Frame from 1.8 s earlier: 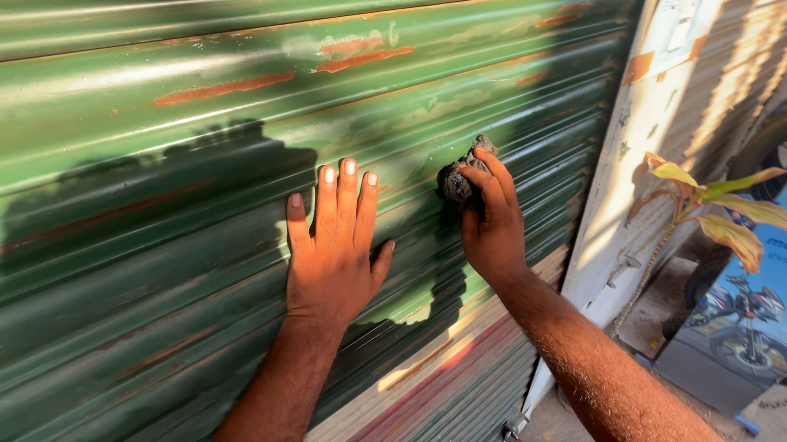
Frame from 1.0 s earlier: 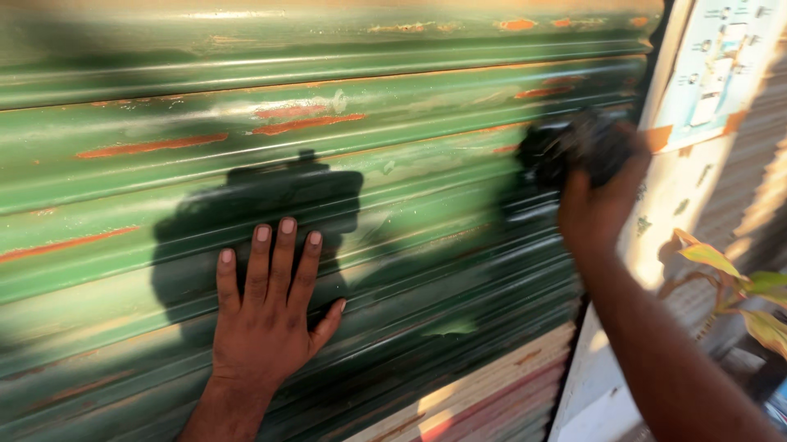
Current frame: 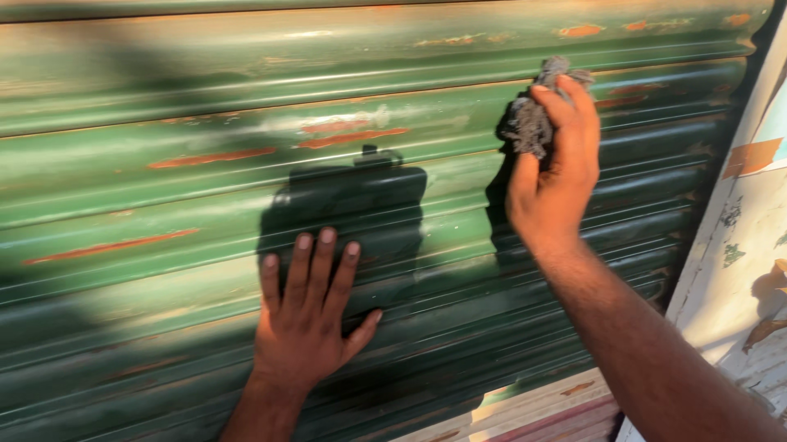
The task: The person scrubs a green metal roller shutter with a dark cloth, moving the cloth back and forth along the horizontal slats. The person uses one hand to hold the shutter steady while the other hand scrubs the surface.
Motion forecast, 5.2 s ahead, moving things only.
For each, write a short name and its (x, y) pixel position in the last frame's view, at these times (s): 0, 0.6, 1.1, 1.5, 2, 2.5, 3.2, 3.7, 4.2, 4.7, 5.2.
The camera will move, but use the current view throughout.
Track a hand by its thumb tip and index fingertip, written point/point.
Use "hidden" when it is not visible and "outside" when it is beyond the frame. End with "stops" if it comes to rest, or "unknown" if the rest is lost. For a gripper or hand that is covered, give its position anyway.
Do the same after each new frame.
dark grey cloth: (539, 113) (326, 126) (311, 139) (63, 169) outside outside outside outside outside (381, 58) (532, 42)
left hand: (378, 310)/(349, 246) (186, 317)/(115, 236) (19, 284)/outside (12, 294)/outside outside outside outside outside outside outside outside
right hand: (538, 152)/(537, 98) (327, 171)/(307, 130) (312, 182)/(291, 136) (85, 240)/outside outside outside outside outside outside (377, 77)/(380, 47) (522, 60)/(535, 45)

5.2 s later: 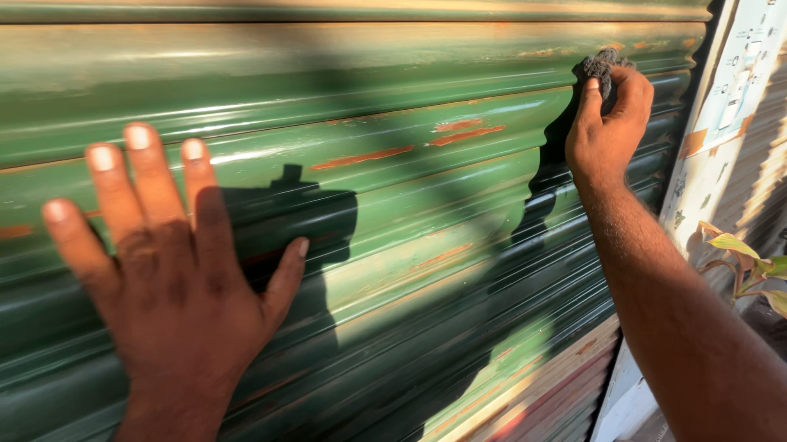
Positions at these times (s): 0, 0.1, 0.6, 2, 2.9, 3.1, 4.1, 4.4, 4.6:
dark grey cloth: (600, 74) (586, 79) (355, 104) hidden (314, 146) (393, 134) outside outside outside
left hand: (297, 233)/(186, 150) (300, 236)/(189, 150) (207, 342)/(63, 246) unknown
right hand: (593, 85)/(602, 75) (576, 89)/(585, 79) (352, 128)/(352, 104) unknown

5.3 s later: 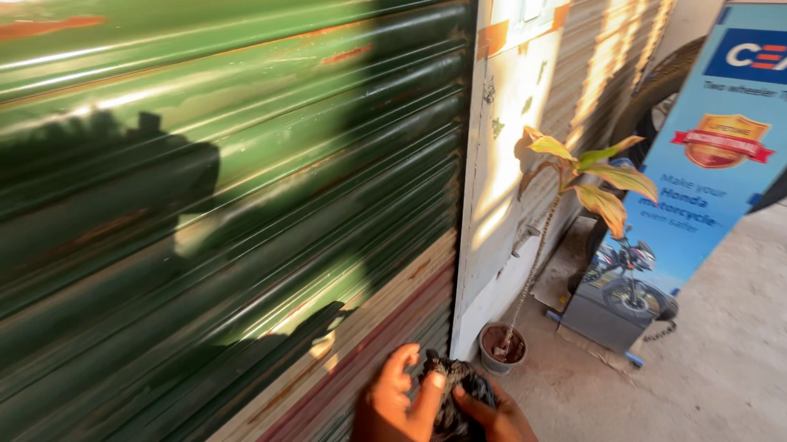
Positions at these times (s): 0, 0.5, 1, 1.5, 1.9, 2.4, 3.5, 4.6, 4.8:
dark grey cloth: (453, 395) (410, 200) (303, 256) (443, 161) (319, 246) (451, 177) (369, 314) (294, 384) (323, 413)
left hand: (429, 370)/(409, 345) (271, 303)/(219, 263) (238, 319)/(205, 288) (185, 301)/(231, 298) (240, 319)/(202, 298) (198, 307)/(196, 295) (253, 315)/(206, 280) (237, 313)/(197, 273) (252, 344)/(216, 302)
right hand: (461, 379)/(456, 363) (413, 206)/(430, 177) (315, 269)/(309, 237) (436, 166)/(447, 156) (324, 258)/(323, 233) (451, 193)/(459, 166) (371, 328)/(374, 311) (308, 372)/(314, 359) (344, 394)/(345, 382)

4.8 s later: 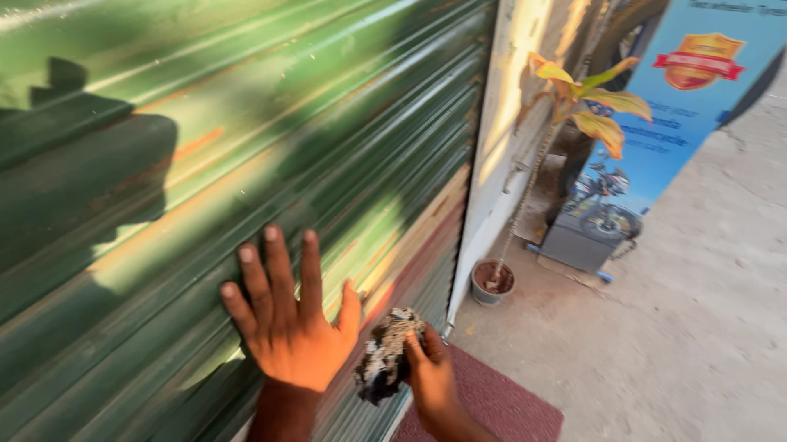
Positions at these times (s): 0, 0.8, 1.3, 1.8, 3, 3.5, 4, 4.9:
dark grey cloth: (389, 354) (513, 419) outside outside (350, 346) (434, 243) outside outside
left hand: (347, 284)/(309, 241) (478, 421)/(474, 393) outside outside unknown
right hand: (410, 333)/(403, 323) outside/(567, 400) outside/(632, 438) outside (349, 345)/(360, 326) (430, 248)/(435, 232) (299, 439)/(300, 416) outside

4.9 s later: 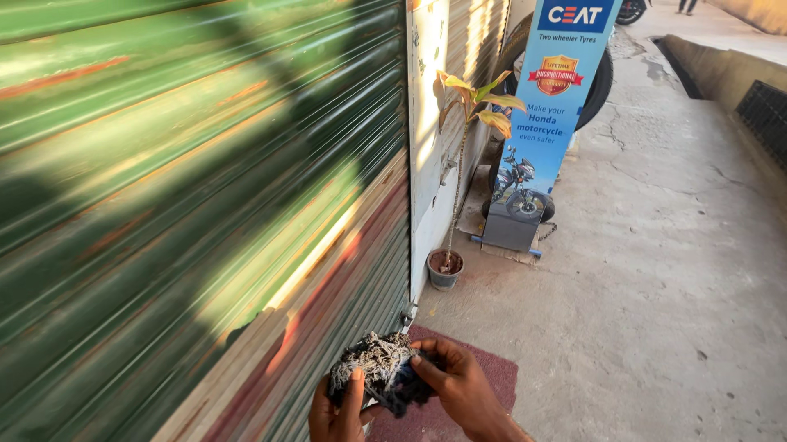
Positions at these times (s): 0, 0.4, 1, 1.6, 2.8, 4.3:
dark grey cloth: (381, 371) (484, 299) (450, 260) (400, 247) (415, 98) (396, 132)
left hand: (355, 373)/(356, 368) (479, 338)/(465, 303) (397, 284)/(367, 257) (343, 212)/(322, 179) (340, 234)/(315, 210) (339, 229)/(315, 206)
right hand: (415, 359)/(410, 352) (494, 302)/(479, 289) (462, 259)/(457, 241) (411, 249)/(409, 235) (418, 110)/(417, 91) (398, 146)/(398, 125)

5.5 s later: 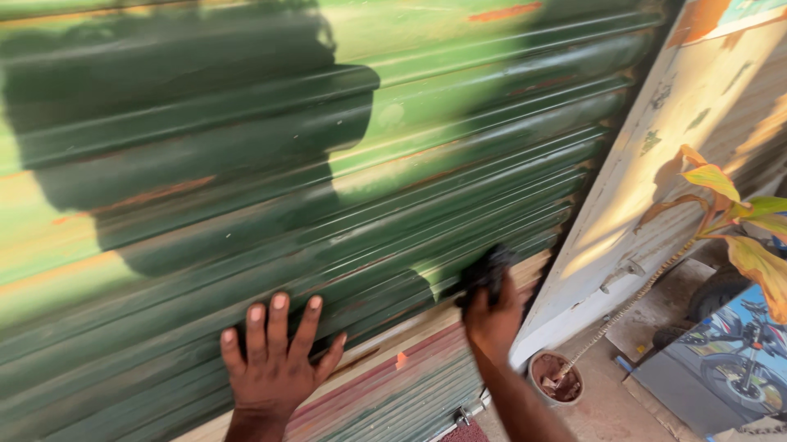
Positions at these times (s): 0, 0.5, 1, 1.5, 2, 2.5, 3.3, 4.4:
dark grey cloth: (484, 276) (312, 378) outside outside outside outside outside hidden
left hand: (340, 338)/(312, 297) outside/(253, 425) outside outside outside outside outside unknown
right hand: (480, 289)/(498, 262) (307, 405)/(326, 359) outside outside (77, 422)/(65, 405) (141, 396)/(103, 385) outside outside

